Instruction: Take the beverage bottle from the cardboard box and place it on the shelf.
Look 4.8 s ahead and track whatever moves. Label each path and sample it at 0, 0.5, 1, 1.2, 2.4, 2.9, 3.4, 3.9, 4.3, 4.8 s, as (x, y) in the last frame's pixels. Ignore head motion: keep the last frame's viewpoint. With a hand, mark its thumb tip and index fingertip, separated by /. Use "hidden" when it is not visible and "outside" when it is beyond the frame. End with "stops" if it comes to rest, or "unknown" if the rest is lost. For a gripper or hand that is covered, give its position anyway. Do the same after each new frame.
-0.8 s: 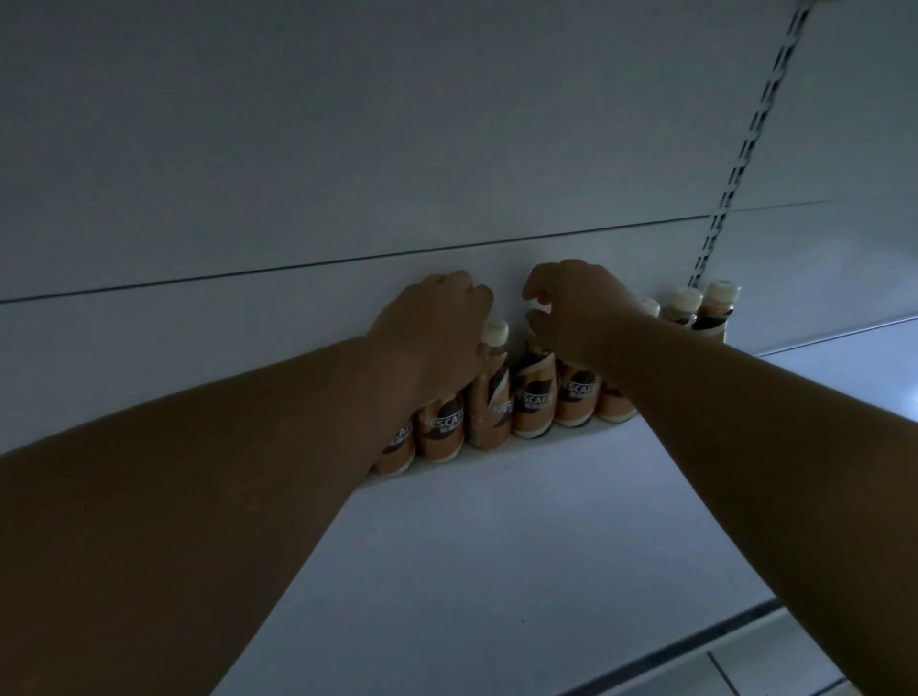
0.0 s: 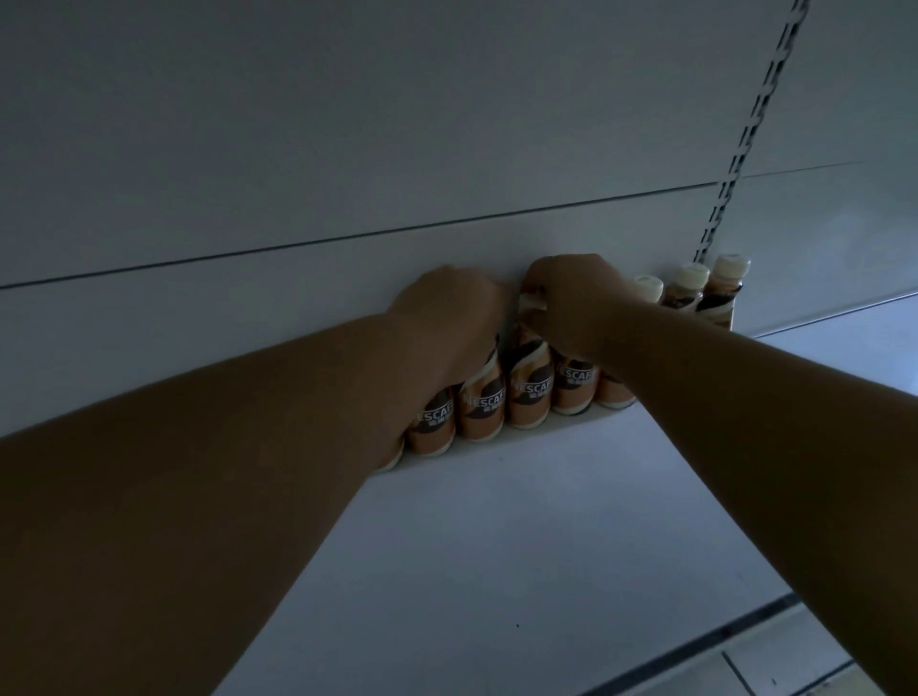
Nescafe coffee bottle: (482, 390) (482, 392) (498, 405) (498, 405) (498, 405) hidden hidden hidden hidden hidden
Nescafe coffee bottle: (529, 370) (530, 371) (544, 398) stops
Nescafe coffee bottle: (575, 377) (575, 377) (575, 377) (581, 358) (581, 367) (589, 379) stops
Nescafe coffee bottle: (617, 385) (617, 385) (636, 352) stops
Nescafe coffee bottle: (684, 294) (684, 294) (684, 294) (684, 294) (684, 340) (699, 334) (707, 335) (700, 336) stops
Nescafe coffee bottle: (720, 299) (720, 299) (720, 299) (720, 299) (720, 299) (721, 328) (727, 330) (714, 333) stops
left hand: (491, 319)/(504, 296) (491, 323)/(498, 301) (570, 303)/(575, 275) (590, 297)/(605, 282) (612, 297)/(608, 283) (705, 273)/(711, 262) (715, 277)/(716, 266) (716, 277)/(704, 266) (696, 277)/(705, 271) (693, 279)/(700, 264)
right hand: (522, 304)/(523, 289) (523, 305)/(524, 285) (612, 274)/(609, 258) (630, 281)/(626, 265) (655, 277)/(664, 258) (724, 273)/(726, 253) (731, 262)/(734, 243) (715, 271)/(724, 253) stops

